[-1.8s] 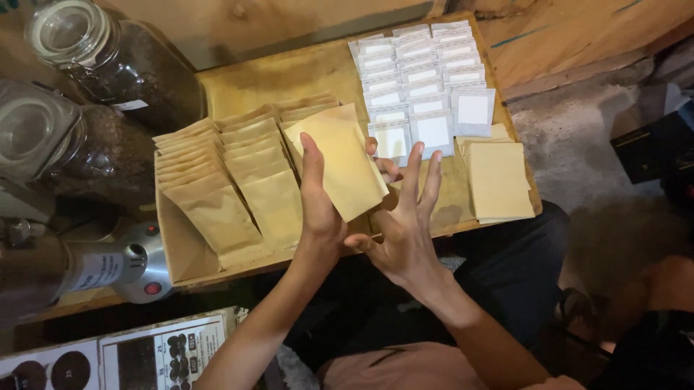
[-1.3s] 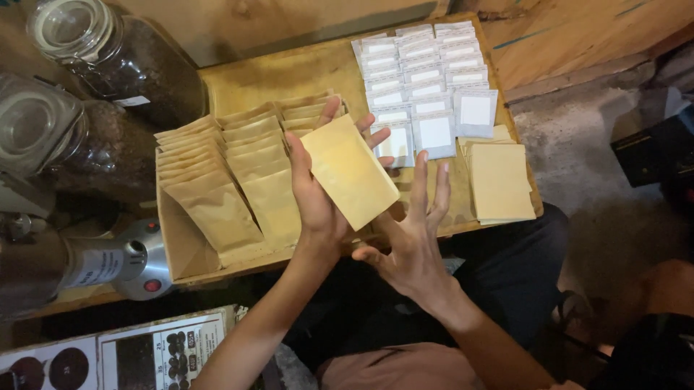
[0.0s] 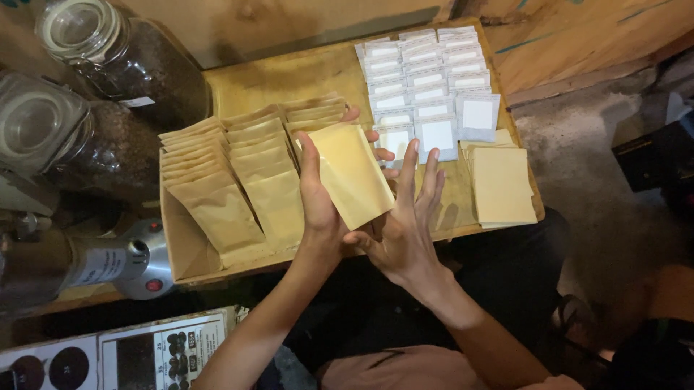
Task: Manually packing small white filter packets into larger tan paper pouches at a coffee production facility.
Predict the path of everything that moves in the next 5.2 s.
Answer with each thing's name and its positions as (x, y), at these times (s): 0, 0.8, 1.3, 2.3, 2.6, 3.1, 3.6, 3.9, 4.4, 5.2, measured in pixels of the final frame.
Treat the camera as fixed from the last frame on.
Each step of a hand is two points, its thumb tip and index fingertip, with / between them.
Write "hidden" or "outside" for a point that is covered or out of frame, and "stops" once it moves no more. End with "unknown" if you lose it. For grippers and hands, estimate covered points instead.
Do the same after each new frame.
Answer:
tan paper pouch: (349, 175) (353, 172) (394, 131) (393, 154) (397, 164) (407, 171) (405, 172) (408, 170) (402, 171) (393, 203)
left hand: (298, 134)/(356, 111) (298, 134)/(353, 118) (312, 134)/(350, 107) (373, 149)/(376, 143) (391, 160)/(383, 158) (397, 163)/(399, 154) (405, 169)/(385, 173) (389, 156)/(385, 168) (398, 165)/(390, 164) (401, 176)/(412, 162)
right hand: (338, 239)/(360, 175) (379, 213)/(396, 204) (414, 138)/(418, 142) (417, 138)/(416, 147) (414, 150)/(423, 154) (395, 164)/(398, 154) (413, 155)/(412, 150) (427, 145)/(421, 165) (409, 160)/(408, 162) (397, 202)/(384, 171)

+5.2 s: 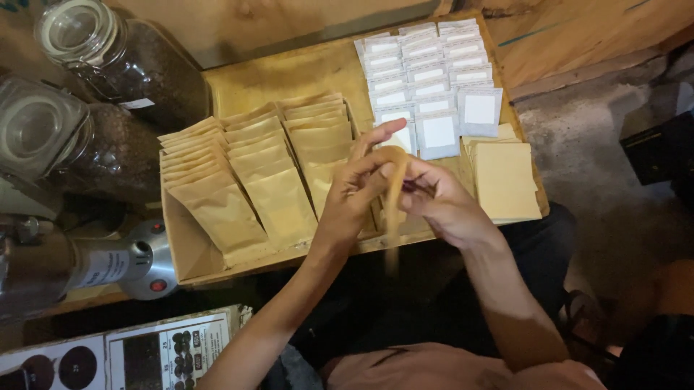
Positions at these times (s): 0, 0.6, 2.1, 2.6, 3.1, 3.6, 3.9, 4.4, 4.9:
tan paper pouch: (394, 200) (406, 162) (410, 178) (407, 171) (418, 178) (415, 177) (416, 170) (423, 132) (293, 202)
left hand: (401, 174)/(412, 158) (403, 170)/(392, 154) (408, 172)/(405, 160) (391, 159)/(394, 153) (374, 154)/(383, 147) (401, 171)/(381, 144) (387, 160)/(379, 138) (276, 115)/(284, 102) (146, 118)/(167, 101)
right hand: (397, 200)/(385, 168) (414, 162)/(415, 161) (408, 169)/(411, 157) (429, 166)/(426, 145) (446, 156)/(432, 145) (440, 147)/(453, 126) (421, 160)/(434, 156) (439, 131)/(444, 109) (299, 193)/(292, 185)

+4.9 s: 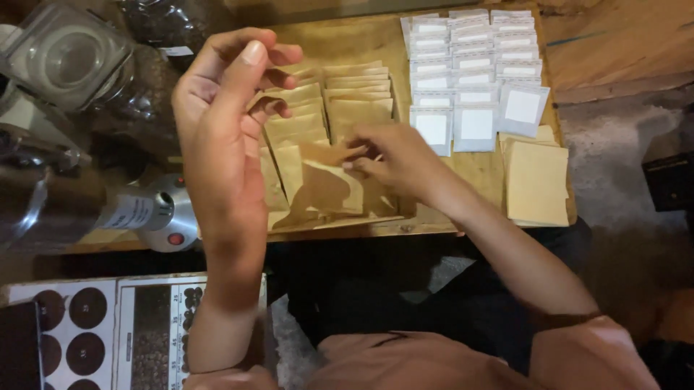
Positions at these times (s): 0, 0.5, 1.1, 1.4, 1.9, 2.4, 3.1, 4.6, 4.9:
tan paper pouch: (331, 179) (314, 186) (311, 186) (306, 189) (307, 182) stops
tan paper pouch: (538, 183) (538, 183) (538, 183) (538, 183) (538, 183) (538, 184) (549, 186) (473, 160) (471, 157)
left hand: (251, 55)/(271, 41) (238, 59)/(259, 45) (243, 59)/(263, 46) (246, 59)/(265, 46) (264, 58)/(283, 48) (419, 115)/(426, 113) (467, 161)/(470, 157) (478, 151)/(475, 160) (481, 144)/(480, 147)
right hand: (348, 168)/(342, 159) (328, 173)/(323, 165) (332, 174)/(322, 163) (330, 176)/(318, 158) (407, 138)/(405, 125) (558, 187)/(581, 180) (573, 191)/(596, 177) (530, 165)/(552, 155) (519, 169)/(552, 159)

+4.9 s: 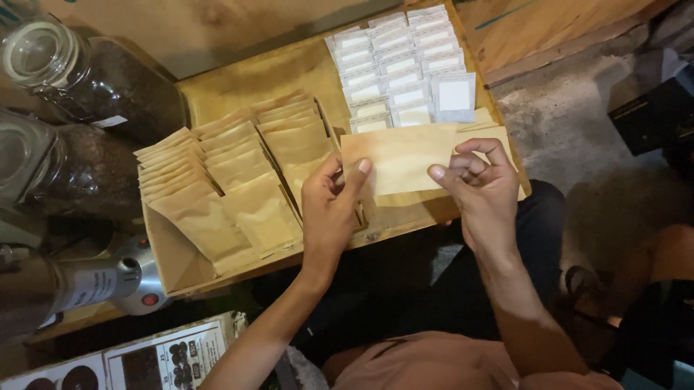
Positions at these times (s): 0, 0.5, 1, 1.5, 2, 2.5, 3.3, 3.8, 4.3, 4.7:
tan paper pouch: (401, 160) (398, 169) (398, 170) (400, 169) (404, 171) (405, 174) (410, 183) (419, 186) stops
left hand: (370, 160)/(376, 161) (373, 165)/(375, 160) (377, 172)/(372, 163) (376, 168)/(373, 170) (382, 170)/(379, 174) (365, 168)/(373, 173) (387, 178)/(390, 185) (384, 168)/(385, 209) (382, 167)/(389, 183) (368, 163)/(382, 181)
right hand: (432, 168)/(461, 151) (429, 171)/(456, 155) (431, 160)/(462, 143) (425, 162)/(452, 136) (431, 165)/(457, 141) (441, 169)/(441, 180) (461, 193)/(438, 180) (465, 191)/(439, 195) (462, 192)/(430, 184) (466, 207)/(429, 178)

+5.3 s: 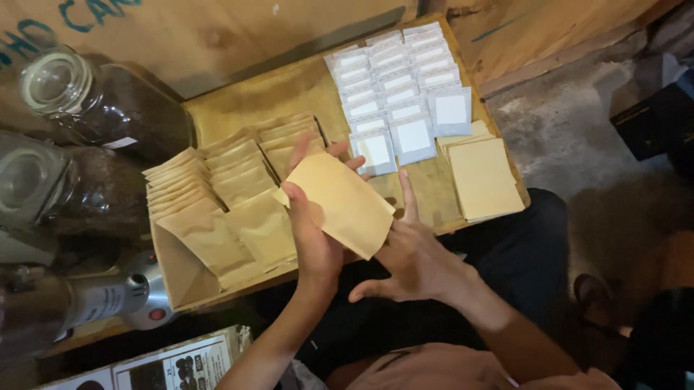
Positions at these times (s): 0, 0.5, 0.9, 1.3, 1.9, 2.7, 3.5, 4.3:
tan paper pouch: (339, 204) (320, 202) (283, 197) (231, 180) (302, 192) stops
white filter packet: (374, 152) (374, 152) (374, 152) (374, 152) (374, 152) (377, 160) (398, 167) (410, 143)
left hand: (282, 185)/(306, 136) (272, 189)/(293, 148) (223, 178)/(248, 148) (260, 161)/(167, 131) (237, 164)/(271, 147) (223, 169)/(272, 159) (231, 170)/(272, 173) (236, 168)/(273, 169)
right hand: (349, 299)/(339, 223) (329, 303)/(322, 211) (315, 307)/(304, 220) (390, 219)/(377, 212) (385, 177)/(402, 154) (373, 184)/(394, 159) (389, 190)/(406, 179) (409, 178)/(417, 151)

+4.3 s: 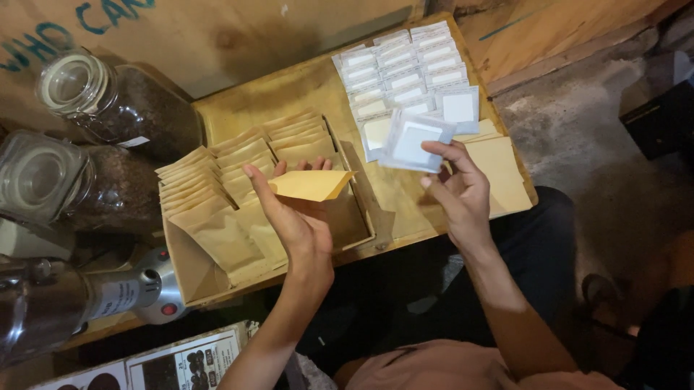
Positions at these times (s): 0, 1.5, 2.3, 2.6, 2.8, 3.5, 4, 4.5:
tan paper pouch: (310, 185) (315, 187) (316, 190) (326, 190) (329, 190) (331, 192) (340, 195) (335, 191)
white filter packet: (415, 142) (392, 198) (380, 199) (396, 217) (396, 221) (398, 218) (399, 226) (398, 202)
left hand: (244, 167)/(280, 168) (252, 168)/(287, 170) (255, 172)/(284, 164) (291, 167)/(305, 166) (292, 164)/(308, 169) (296, 170)/(307, 164) (303, 174)/(313, 165) (304, 165)/(311, 173)
right hand: (414, 177)/(422, 150) (399, 196)/(408, 190) (389, 199)/(387, 196) (378, 215)/(379, 205) (378, 211)/(377, 211) (386, 204)/(382, 202) (380, 210)/(384, 218) (387, 209)/(405, 183)

